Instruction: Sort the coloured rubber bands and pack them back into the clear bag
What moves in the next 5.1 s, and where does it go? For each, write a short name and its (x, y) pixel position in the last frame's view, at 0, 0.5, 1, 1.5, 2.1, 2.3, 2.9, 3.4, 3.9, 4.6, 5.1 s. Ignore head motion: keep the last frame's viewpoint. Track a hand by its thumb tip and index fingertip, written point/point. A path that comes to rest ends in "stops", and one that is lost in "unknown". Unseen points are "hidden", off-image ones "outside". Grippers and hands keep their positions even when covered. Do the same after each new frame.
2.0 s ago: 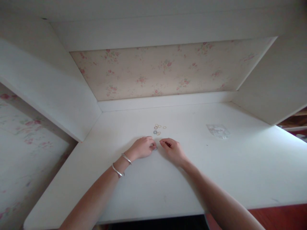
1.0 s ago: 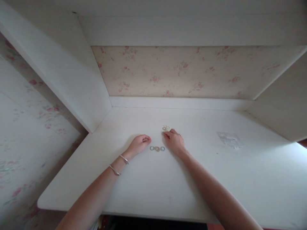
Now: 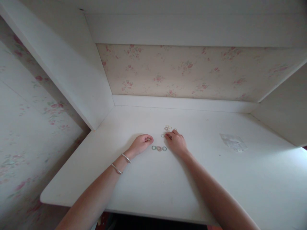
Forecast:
grey-blue rubber band: (166, 134) (167, 135) (164, 149) (165, 148) (165, 148) (165, 148) hidden hidden hidden hidden hidden
grey-blue rubber band: (163, 135) (163, 135) (163, 135) (163, 135) (164, 136) (166, 138) (167, 148) (166, 148) hidden hidden hidden
grey-blue rubber band: hidden hidden (167, 134) (167, 134) (167, 134) (167, 134) (167, 134) (167, 134) (166, 134) (165, 148) (164, 147)
left hand: (153, 141)/(154, 141) (153, 141)/(154, 141) (153, 141)/(154, 141) (154, 140)/(154, 141) (166, 138)/(166, 140) (167, 139)/(167, 141) (166, 149)/(167, 152) (154, 136)/(154, 137) (151, 139)/(151, 139) (150, 140)/(150, 139) (153, 137)/(153, 138)
right hand: (167, 135)/(165, 135) (169, 134)/(167, 136) (167, 149)/(166, 150) (174, 143)/(171, 143) (178, 140)/(175, 141) (178, 141)/(174, 141) (177, 141)/(174, 142) (174, 141)/(171, 142) (168, 134)/(167, 136) (167, 150)/(165, 150) (174, 145)/(172, 144)

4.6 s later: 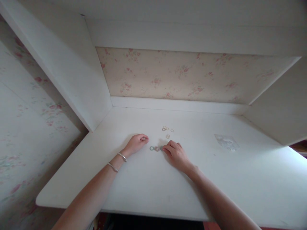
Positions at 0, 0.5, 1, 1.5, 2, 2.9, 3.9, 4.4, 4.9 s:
grey-blue rubber band: (164, 130) (164, 130) (164, 129) (163, 131) (163, 148) (162, 148) hidden hidden hidden
left hand: (148, 140)/(148, 140) (151, 138)/(151, 138) (165, 131)/(165, 131) (164, 132)/(163, 133) (162, 147)/(164, 149) (151, 139)/(151, 140) stops
right hand: (165, 150)/(163, 150) (171, 145)/(169, 144) (177, 142)/(174, 141) (177, 141)/(174, 141) (176, 142)/(173, 141) (175, 139)/(172, 138) (172, 141)/(170, 142) (176, 138)/(174, 140) (166, 141)/(163, 139)

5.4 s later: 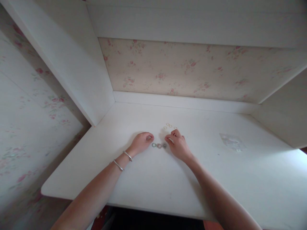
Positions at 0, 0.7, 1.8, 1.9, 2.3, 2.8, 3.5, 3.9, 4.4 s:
pink rubber band: (166, 138) (159, 145) (160, 145) (160, 145) hidden hidden hidden hidden hidden
yellow rubber band: (174, 137) (174, 137) (174, 140) (174, 141) (170, 145) (170, 145) (171, 145) (171, 145) hidden
yellow rubber band: (166, 128) (166, 128) (166, 128) (166, 128) (166, 128) (166, 128) (166, 127) (170, 134) (172, 145)
left hand: (152, 137)/(154, 138) (153, 138)/(154, 138) (154, 138)/(155, 139) (154, 138)/(154, 139) (154, 138)/(155, 139) (155, 138)/(155, 139) (167, 128)/(167, 128) (171, 135)/(171, 136) (172, 144)/(173, 146)
right hand: (167, 138)/(165, 139) (161, 146)/(159, 146) (176, 141)/(174, 143) (176, 141)/(174, 142) (171, 145)/(170, 147) (174, 143)/(171, 144) (181, 135)/(178, 135) stops

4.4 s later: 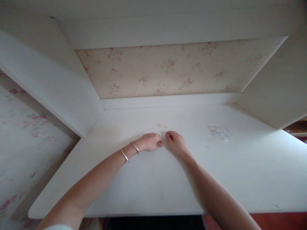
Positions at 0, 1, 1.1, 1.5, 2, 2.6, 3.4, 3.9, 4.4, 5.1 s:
yellow rubber band: (165, 127) (165, 129) (166, 130) (165, 138) (159, 146) (158, 146) (158, 146) hidden hidden hidden
yellow rubber band: (160, 126) (160, 126) (160, 126) (160, 126) (160, 126) (160, 126) (161, 127) (158, 143) (158, 146) hidden
left hand: (160, 144)/(162, 147) (145, 140)/(146, 140) (145, 140)/(146, 140) (144, 141)/(145, 142) (144, 141)/(145, 142) (143, 141)/(145, 142) (143, 142)/(145, 142) (143, 142)/(146, 143) (144, 138)/(146, 139) (159, 126)/(159, 127)
right hand: (168, 135)/(166, 135) (166, 132)/(165, 129) (166, 132)/(166, 131) (166, 138)/(165, 139) (160, 147)/(159, 148) (162, 129)/(161, 129) (161, 126)/(162, 127) (160, 142)/(161, 143) (162, 144)/(162, 145) (175, 138)/(172, 137)

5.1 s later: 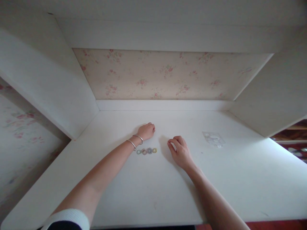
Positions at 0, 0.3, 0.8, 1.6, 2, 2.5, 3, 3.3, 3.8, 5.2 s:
clear plastic compartment box: (213, 139) (213, 139) (213, 139) (213, 139) (213, 139) (200, 133) (141, 140) (143, 143) stops
yellow rubber band: (154, 128) (154, 129) (156, 140) (154, 151) hidden hidden hidden hidden hidden hidden
left hand: (155, 130)/(154, 131) (155, 129)/(154, 129) (156, 140)/(156, 142) (150, 138)/(150, 141) (142, 144)/(143, 146) (143, 146)/(142, 141) (137, 144)/(137, 132) (141, 148)/(142, 136) (142, 148)/(143, 136) (142, 150)/(143, 137)
right hand: (170, 144)/(167, 143) (170, 144)/(168, 142) (170, 144)/(168, 142) (179, 139)/(178, 137) (207, 138)/(217, 135) (194, 134)/(202, 130) (141, 147)/(142, 136) (144, 151)/(145, 141) (146, 150)/(146, 141) (147, 152)/(145, 143)

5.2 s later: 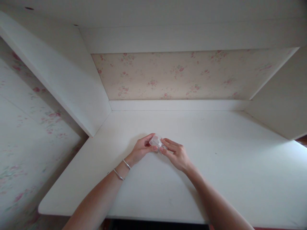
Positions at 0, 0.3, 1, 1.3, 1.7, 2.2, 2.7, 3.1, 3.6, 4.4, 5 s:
clear plastic compartment box: (156, 142) (157, 144) (158, 150) (155, 144) (149, 136) (150, 137) (152, 137) (154, 137) (155, 140) stops
clear plastic lid: (162, 145) (162, 145) (166, 146) (177, 140) (182, 134) stops
left hand: (158, 148)/(157, 135) (160, 152)/(158, 137) (162, 155)/(161, 140) (157, 149)/(155, 135) (151, 142)/(146, 128) (151, 142)/(147, 131) (151, 144)/(149, 133) (150, 143)/(150, 135) (150, 141)/(153, 136) (152, 143)/(153, 140) (151, 153)/(152, 153)
right hand: (162, 150)/(159, 141) (162, 151)/(161, 137) (168, 146)/(163, 139) (179, 137)/(176, 129) (181, 134)/(186, 128) (178, 138)/(184, 133) (181, 140)/(186, 137) (179, 141)/(185, 137) (168, 145)/(168, 145) (158, 152)/(155, 150) (159, 152)/(156, 148)

